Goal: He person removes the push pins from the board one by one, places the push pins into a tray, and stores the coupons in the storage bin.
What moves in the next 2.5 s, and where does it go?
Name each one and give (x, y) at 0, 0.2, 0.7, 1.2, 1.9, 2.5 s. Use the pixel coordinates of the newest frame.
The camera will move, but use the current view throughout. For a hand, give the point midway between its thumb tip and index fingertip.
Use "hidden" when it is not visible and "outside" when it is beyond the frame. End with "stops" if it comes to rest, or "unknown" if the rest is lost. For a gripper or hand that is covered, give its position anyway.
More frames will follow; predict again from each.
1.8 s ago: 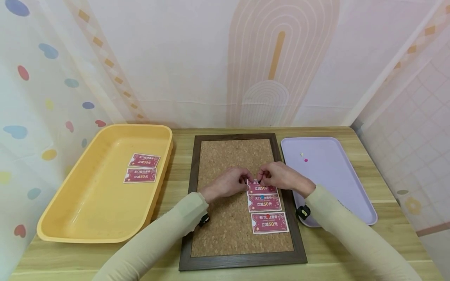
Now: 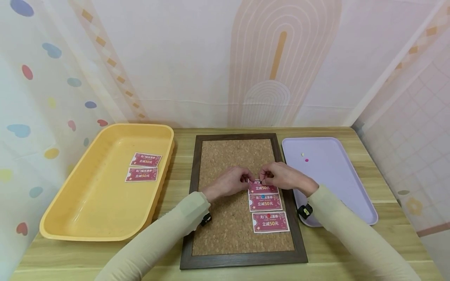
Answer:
pink coupon: (264, 187) (263, 186) (261, 183) (259, 178) (251, 174) (238, 164)
black push pin: (261, 182) (261, 181) (263, 174) (264, 171) (271, 166) (280, 163)
left hand: (242, 182) (242, 182) (241, 178) (239, 170) (228, 167) (213, 158)
right hand: (251, 181) (252, 180) (254, 173) (256, 169) (263, 165) (271, 163)

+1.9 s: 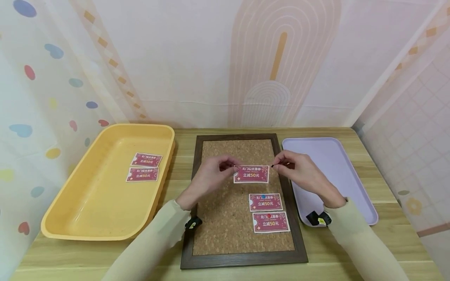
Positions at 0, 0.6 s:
pink coupon: (251, 174) (238, 164)
black push pin: (271, 166) (280, 163)
left hand: (228, 167) (214, 158)

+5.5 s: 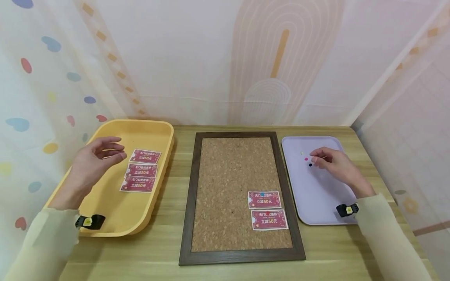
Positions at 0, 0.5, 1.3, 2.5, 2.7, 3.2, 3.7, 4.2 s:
left hand: (116, 148) (137, 147) (188, 164) (230, 181) (233, 183) (239, 189) (242, 193) (242, 196)
right hand: (300, 158) (296, 156) (284, 162) (265, 179) (262, 182) (257, 187) (254, 191) (253, 192)

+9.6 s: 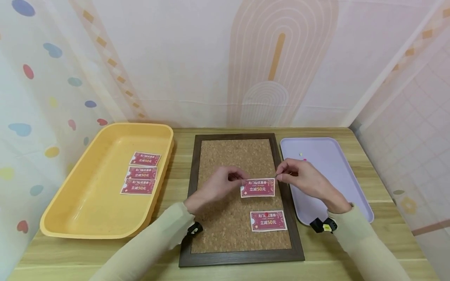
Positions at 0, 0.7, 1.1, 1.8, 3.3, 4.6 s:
pink coupon: (257, 188) (239, 178) (223, 174) (189, 171) (141, 175) (136, 190)
blue push pin: (276, 177) (291, 169) (300, 165) (308, 164) (315, 162) (314, 169)
left hand: (236, 181) (218, 169) (201, 164) (170, 162) (122, 167) (119, 180)
right hand: (267, 176) (281, 169) (289, 166) (298, 163) (304, 162) (304, 168)

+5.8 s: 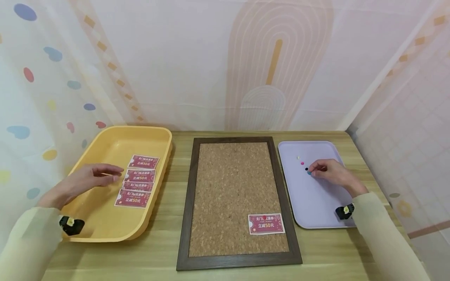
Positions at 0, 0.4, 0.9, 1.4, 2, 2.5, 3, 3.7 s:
left hand: (112, 175) (127, 158) (163, 157) (201, 175) (225, 193) (234, 205) (238, 213) (240, 219)
right hand: (299, 172) (300, 169) (296, 170) (290, 175) (281, 185) (268, 197) (261, 205) (254, 214)

